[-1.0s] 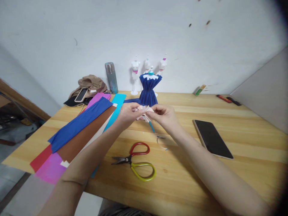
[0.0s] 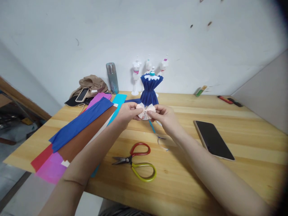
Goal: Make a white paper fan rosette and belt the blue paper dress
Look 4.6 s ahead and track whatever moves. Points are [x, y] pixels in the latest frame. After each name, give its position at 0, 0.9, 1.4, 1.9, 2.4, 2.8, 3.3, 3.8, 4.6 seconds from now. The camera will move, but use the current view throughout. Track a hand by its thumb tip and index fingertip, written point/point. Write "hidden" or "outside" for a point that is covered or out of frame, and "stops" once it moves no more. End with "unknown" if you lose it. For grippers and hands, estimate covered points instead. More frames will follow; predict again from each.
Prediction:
left hand: [144, 111]/[142, 112] [148, 114]/[146, 115] [145, 118]/[144, 116] [149, 121]/[149, 113] [150, 121]/[150, 113] [141, 99]/[141, 108] [148, 108]/[145, 113] [146, 108]/[145, 112] [146, 111]/[144, 111]
right hand: [145, 112]/[149, 113] [145, 117]/[149, 118] [147, 118]/[151, 117] [147, 116]/[151, 117] [146, 115]/[151, 116] [153, 110]/[153, 111] [158, 106]/[156, 103] [144, 111]/[148, 114] [148, 111]/[151, 113]

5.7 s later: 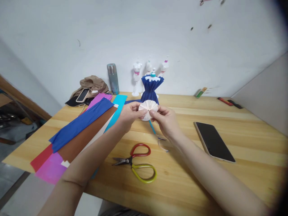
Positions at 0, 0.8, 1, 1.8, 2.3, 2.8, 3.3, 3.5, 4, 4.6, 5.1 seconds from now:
white pleated paper rosette: [148, 110] [149, 108] [148, 108] [148, 113] [148, 115] [147, 114] [148, 118] [147, 118] [148, 120] [147, 118] [146, 115]
left hand: [150, 112]/[146, 108] [149, 109]/[147, 109] [150, 110]/[148, 111] [151, 116]/[148, 116] [150, 119]/[146, 120] [150, 119]/[146, 120] [152, 121]/[150, 119] [151, 119]/[151, 117] [152, 122]/[150, 120] [151, 121]/[150, 120] [149, 116]/[150, 115]
right hand: [148, 111]/[151, 114] [149, 111]/[152, 114] [147, 112]/[150, 115] [153, 111]/[152, 106] [152, 114]/[155, 115] [151, 113]/[153, 116] [156, 117]/[156, 113] [156, 119]/[154, 114] [155, 120]/[155, 121] [155, 115]/[155, 120] [151, 122]/[161, 127]

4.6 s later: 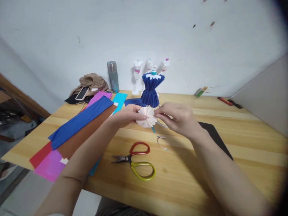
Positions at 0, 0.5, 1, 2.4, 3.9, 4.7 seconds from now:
white pleated paper rosette: [147, 116] [146, 113] [147, 113] [144, 105] stops
left hand: [151, 119]/[150, 119] [149, 114]/[150, 113] [151, 116]/[150, 114] [146, 104]/[145, 106] [145, 105]/[145, 106] [145, 107]/[144, 109]
right hand: [156, 113]/[155, 118] [150, 120]/[161, 125] [150, 117]/[160, 123] [149, 112]/[155, 118] [147, 113]/[152, 115] [150, 112]/[155, 117]

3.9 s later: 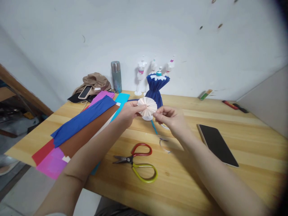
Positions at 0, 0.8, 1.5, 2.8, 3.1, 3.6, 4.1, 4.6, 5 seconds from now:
white pleated paper rosette: [147, 107] [148, 108] [152, 118] [151, 118] [150, 116] [150, 120] [151, 116] [151, 111] [151, 113]
left hand: [149, 106]/[149, 107] [149, 108]/[148, 110] [153, 119]/[145, 121] [151, 120]/[146, 122] [150, 118]/[147, 119] [149, 122]/[148, 125] [149, 101]/[151, 102] [156, 113]/[151, 114] [154, 115]/[149, 117]
right hand: [151, 114]/[156, 117] [154, 113]/[159, 119] [154, 114]/[158, 117] [153, 114]/[156, 117] [152, 116]/[158, 119] [149, 119]/[154, 122] [152, 114]/[156, 115] [153, 111]/[157, 112] [158, 109]/[160, 113]

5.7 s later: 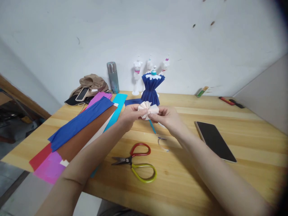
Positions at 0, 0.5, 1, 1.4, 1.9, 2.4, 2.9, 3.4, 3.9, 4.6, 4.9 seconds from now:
white pleated paper rosette: [148, 110] [148, 113] [150, 120] [146, 109] [145, 107] [145, 107] [147, 110] [151, 117] [150, 115] [147, 109] [147, 110]
left hand: [150, 111]/[145, 114] [151, 114]/[150, 115] [152, 121]/[147, 122] [148, 108]/[147, 108] [146, 106]/[146, 106] [146, 105]/[147, 106] [150, 109]/[150, 108] [154, 118]/[152, 117] [153, 116]/[151, 115] [149, 109]/[147, 111] [146, 109]/[143, 115]
right hand: [146, 116]/[151, 117] [155, 112]/[158, 116] [153, 113]/[157, 117] [157, 103]/[157, 113] [147, 113]/[153, 118] [149, 110]/[153, 115] [152, 109]/[157, 114] [152, 111]/[158, 117] [151, 113]/[156, 115] [146, 116]/[152, 119] [146, 116]/[152, 119]

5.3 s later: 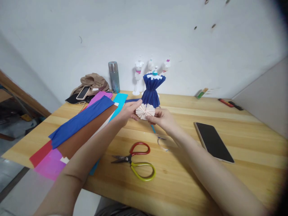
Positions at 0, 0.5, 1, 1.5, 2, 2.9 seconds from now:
white pleated paper rosette: [145, 112] [144, 116] [142, 117] [138, 120] [138, 125] [153, 101]
left hand: [143, 101]/[143, 111] [146, 109]/[145, 111] [144, 111]/[142, 114] [140, 114]/[137, 119] [140, 115]/[134, 120] [139, 101]/[137, 104]
right hand: [144, 118]/[151, 121] [145, 119]/[151, 122] [143, 120]/[148, 122] [138, 127]/[141, 128] [140, 128]/[142, 130] [150, 104]/[151, 105]

